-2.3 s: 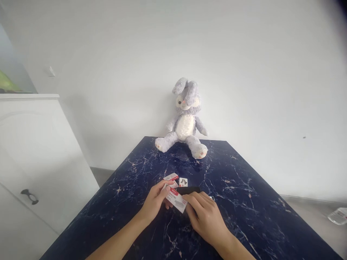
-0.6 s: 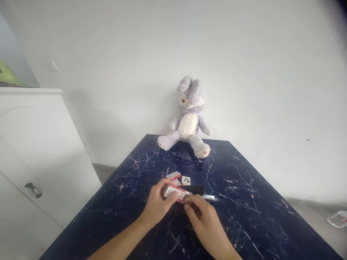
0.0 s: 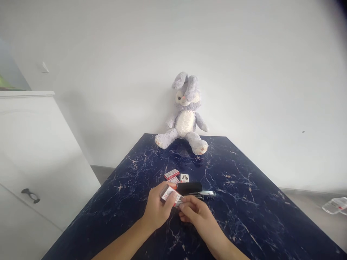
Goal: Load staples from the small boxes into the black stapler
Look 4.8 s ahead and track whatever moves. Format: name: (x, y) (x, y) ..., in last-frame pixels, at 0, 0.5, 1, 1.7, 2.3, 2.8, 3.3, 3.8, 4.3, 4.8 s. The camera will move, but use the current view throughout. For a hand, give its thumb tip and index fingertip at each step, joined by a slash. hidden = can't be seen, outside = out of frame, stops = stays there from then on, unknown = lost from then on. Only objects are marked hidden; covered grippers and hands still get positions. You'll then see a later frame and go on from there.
red and white staple box: (172, 196) (179, 199) (185, 210) (183, 206) (185, 209) (183, 208) (185, 209) (184, 206) (186, 204) (182, 198)
left hand: (174, 193)/(177, 190) (182, 197)/(180, 193) (187, 206)/(186, 190) (185, 197)/(183, 189) (187, 202)/(183, 203) (184, 200)/(184, 195) (182, 196)/(187, 196) (182, 200)/(188, 201) (183, 197)/(187, 199) (179, 192)/(183, 191)
right hand: (180, 203)/(179, 203) (191, 192)/(189, 195) (200, 186)/(198, 193) (192, 196)/(189, 196) (191, 197)/(190, 202) (189, 203)/(185, 204) (199, 187)/(198, 188) (185, 219)/(182, 218) (179, 224)/(177, 226) (179, 219)/(172, 221)

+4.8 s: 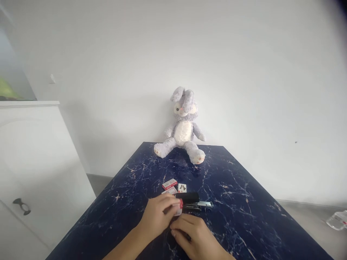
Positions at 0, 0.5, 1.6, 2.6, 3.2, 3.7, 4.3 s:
black stapler with orange button: (188, 199) (188, 199) (186, 198) (186, 198) (183, 200) (190, 203) (195, 210)
red and white staple box: (178, 207) (153, 201) (155, 193) stops
silver strip of staples: hidden (179, 242) (199, 201) (200, 203) hidden hidden hidden
left hand: (176, 203)/(180, 202) (154, 186)/(154, 190) (172, 201)/(176, 192) (172, 201)/(176, 191) (171, 209)/(176, 193) (185, 224)/(188, 199) (156, 205)/(168, 186)
right hand: (176, 232)/(169, 233) (183, 248)/(175, 241) (201, 204)/(200, 202) (201, 206)/(200, 204) (202, 205)/(195, 191) (198, 205)/(195, 184) (197, 194)/(192, 187)

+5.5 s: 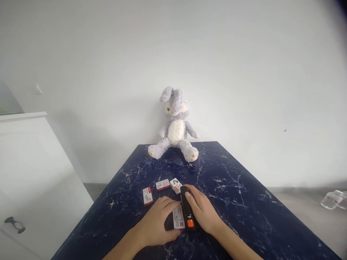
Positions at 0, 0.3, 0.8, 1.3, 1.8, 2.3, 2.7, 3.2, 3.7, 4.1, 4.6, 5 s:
red and white staple box: (147, 196) (147, 196) (147, 196) (147, 196) (147, 196) (147, 196) (157, 200) (168, 207) (177, 217) (178, 215) stops
red and white staple box: (178, 217) (169, 234) (169, 234) (169, 234) (169, 234) (169, 234) (169, 234) (169, 234) hidden hidden hidden hidden
red and white staple box: (163, 185) (163, 185) (167, 205) (172, 213) (178, 227) (177, 220) (176, 225) (176, 225) (176, 225) (176, 225) (178, 229) (179, 229)
left hand: (179, 235)/(184, 204) (167, 201)/(167, 187) (169, 217)/(171, 202) (171, 228)/(174, 214) (183, 256)/(175, 232) (181, 243)/(177, 225) (160, 201)/(160, 196) (178, 217)/(174, 198) (184, 240)/(180, 194) (179, 241)/(174, 192) stops
right hand: (188, 192)/(182, 187) (187, 192)/(181, 186) (187, 192)/(181, 188) (187, 193)/(182, 187) (188, 192)/(182, 187) (187, 192)/(182, 188) (187, 193)/(182, 188) (187, 193)/(182, 188) (187, 192)/(181, 186) (187, 192)/(183, 192) (197, 205)/(184, 191) (197, 210)/(182, 193)

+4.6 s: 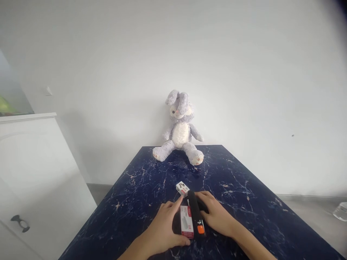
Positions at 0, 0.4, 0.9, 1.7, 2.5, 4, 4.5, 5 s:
black stapler with orange button: (196, 213) (196, 214) (196, 216) (196, 216) (196, 216) (222, 203) (245, 190) (263, 188)
red and white staple box: (187, 220) (187, 220) (187, 221) (187, 223) (186, 225) (212, 210) (235, 194) (252, 188)
small white box with black picture: (183, 188) (183, 188) (183, 188) (183, 189) (185, 202) (208, 191) (230, 181) (245, 177)
left hand: (189, 249)/(182, 196) (187, 248)/(181, 194) (187, 250)/(184, 198) (179, 195)/(179, 185) (183, 213)/(182, 189) (214, 225)/(209, 192) unknown
right hand: (204, 211)/(191, 195) (205, 215)/(189, 197) (206, 217)/(190, 199) (213, 255)/(193, 196) (212, 254)/(194, 197) (226, 229)/(216, 200) (251, 207)/(238, 192) (264, 201)/(257, 185)

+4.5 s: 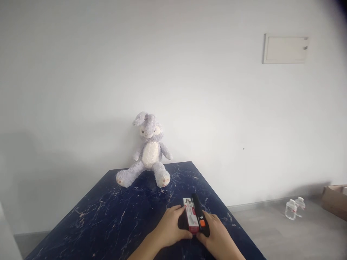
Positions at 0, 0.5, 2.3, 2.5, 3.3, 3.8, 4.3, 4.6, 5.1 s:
black stapler with orange button: (199, 212) (215, 206) (215, 209) (215, 209) (215, 209) (215, 209) (213, 202) (198, 205) (107, 218)
red and white staple box: (192, 218) (208, 208) (206, 210) (206, 210) (206, 210) (206, 210) (209, 208) (195, 213) (99, 234)
small white box with black picture: (188, 203) (202, 196) (199, 198) (199, 198) (199, 198) (199, 198) (199, 199) (184, 202) (98, 219)
right hand: (203, 232)/(194, 216) (218, 221)/(213, 203) unknown

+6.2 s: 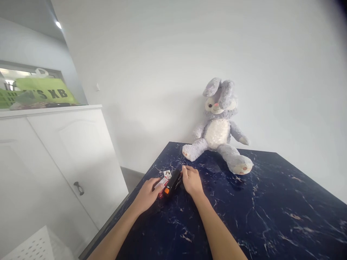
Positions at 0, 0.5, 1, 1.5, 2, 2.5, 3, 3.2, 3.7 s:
red and white staple box: (161, 183) (162, 182) (155, 180) (158, 178) (163, 177) (163, 175) (164, 175) (163, 178) (162, 178)
left hand: (163, 185)/(164, 180) (162, 184)/(163, 179) (152, 180)/(153, 180) (158, 179)/(159, 177) (159, 178)/(158, 179) (158, 178)/(158, 173) (158, 178)/(158, 174) (158, 178)/(157, 175) (158, 178)/(156, 176)
right hand: (184, 166)/(180, 175) (182, 170)/(179, 171) (204, 164)/(199, 165) (194, 171)/(197, 167) (196, 167)/(193, 170) (192, 168)/(191, 167) (190, 170)/(188, 168) (186, 169)/(185, 168) (171, 171)/(170, 169)

